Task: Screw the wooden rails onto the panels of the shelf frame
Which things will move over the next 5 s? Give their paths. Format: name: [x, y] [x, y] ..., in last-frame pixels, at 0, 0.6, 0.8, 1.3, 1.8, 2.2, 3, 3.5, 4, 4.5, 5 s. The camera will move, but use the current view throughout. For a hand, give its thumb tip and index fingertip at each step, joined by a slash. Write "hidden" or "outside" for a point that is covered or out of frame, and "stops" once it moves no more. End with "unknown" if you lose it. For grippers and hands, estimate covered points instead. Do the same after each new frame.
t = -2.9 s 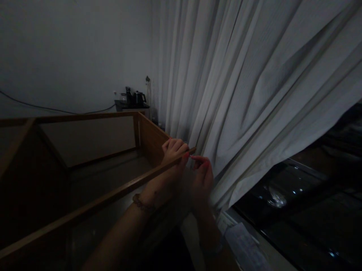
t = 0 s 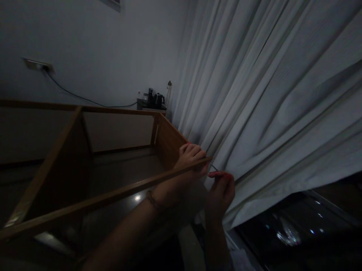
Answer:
small metal hex key: [215, 168] [219, 171] [220, 171] [212, 169] [209, 168] [211, 168] [211, 168] [208, 165] [208, 167] stops
right hand: [227, 176]/[215, 177] [235, 180]/[221, 180] [238, 182]/[224, 182] [225, 176]/[214, 177] [219, 176]/[207, 177] [225, 173]/[212, 183] [222, 176]/[216, 173] [215, 178]/[209, 167] [212, 176]/[207, 169] [218, 174]/[215, 173] [221, 175]/[211, 170]

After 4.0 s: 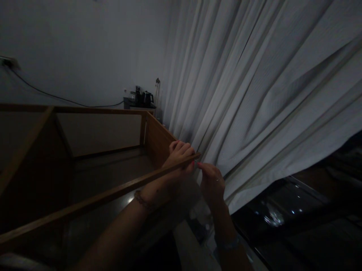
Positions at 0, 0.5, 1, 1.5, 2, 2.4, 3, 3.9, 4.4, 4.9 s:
right hand: [202, 171]/[196, 165] [206, 169]/[204, 169] [210, 170]/[201, 166] [208, 169]/[197, 170] [207, 169]/[208, 166] [204, 172]/[203, 171] [203, 173]/[199, 173] [203, 173]/[202, 171] [204, 172]/[202, 171] [207, 170]/[199, 173]

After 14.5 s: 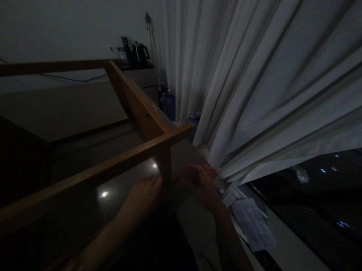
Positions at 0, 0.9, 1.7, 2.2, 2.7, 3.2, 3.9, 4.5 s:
left hand: [164, 187]/[167, 182] [168, 183]/[166, 175] [168, 183]/[167, 175] [168, 183]/[166, 176] [168, 182]/[167, 175] [168, 182]/[167, 176] [168, 181]/[166, 175] [171, 182]/[168, 177]
right hand: [183, 182]/[186, 166] [189, 194]/[188, 194] [183, 190]/[182, 189] [181, 195]/[179, 192] [184, 193]/[181, 190] [176, 197]/[175, 194] [182, 193]/[176, 186] [181, 195]/[175, 189]

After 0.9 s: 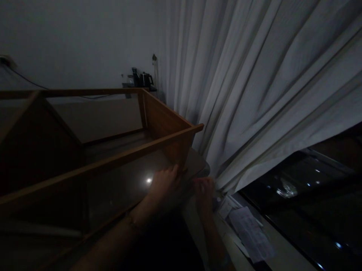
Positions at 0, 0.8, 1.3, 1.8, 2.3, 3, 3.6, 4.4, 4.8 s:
right hand: [197, 180]/[195, 183] [192, 178]/[189, 180] [190, 182]/[187, 183] [192, 181]/[189, 182] [186, 184]/[184, 184] [191, 180]/[184, 179] [191, 181]/[184, 180] [188, 182]/[188, 183] [188, 181]/[187, 186]

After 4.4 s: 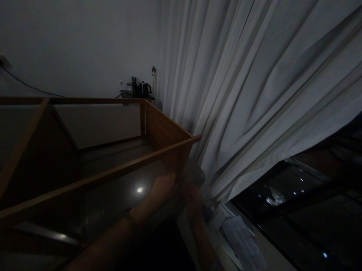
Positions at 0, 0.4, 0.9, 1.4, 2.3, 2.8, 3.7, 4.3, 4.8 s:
right hand: [185, 190]/[184, 190] [185, 188]/[183, 194] [191, 186]/[192, 184] [189, 188]/[187, 189] [184, 190]/[183, 186] [187, 193]/[183, 186] [190, 194]/[185, 187] [192, 196]/[187, 191] [192, 197]/[188, 191]

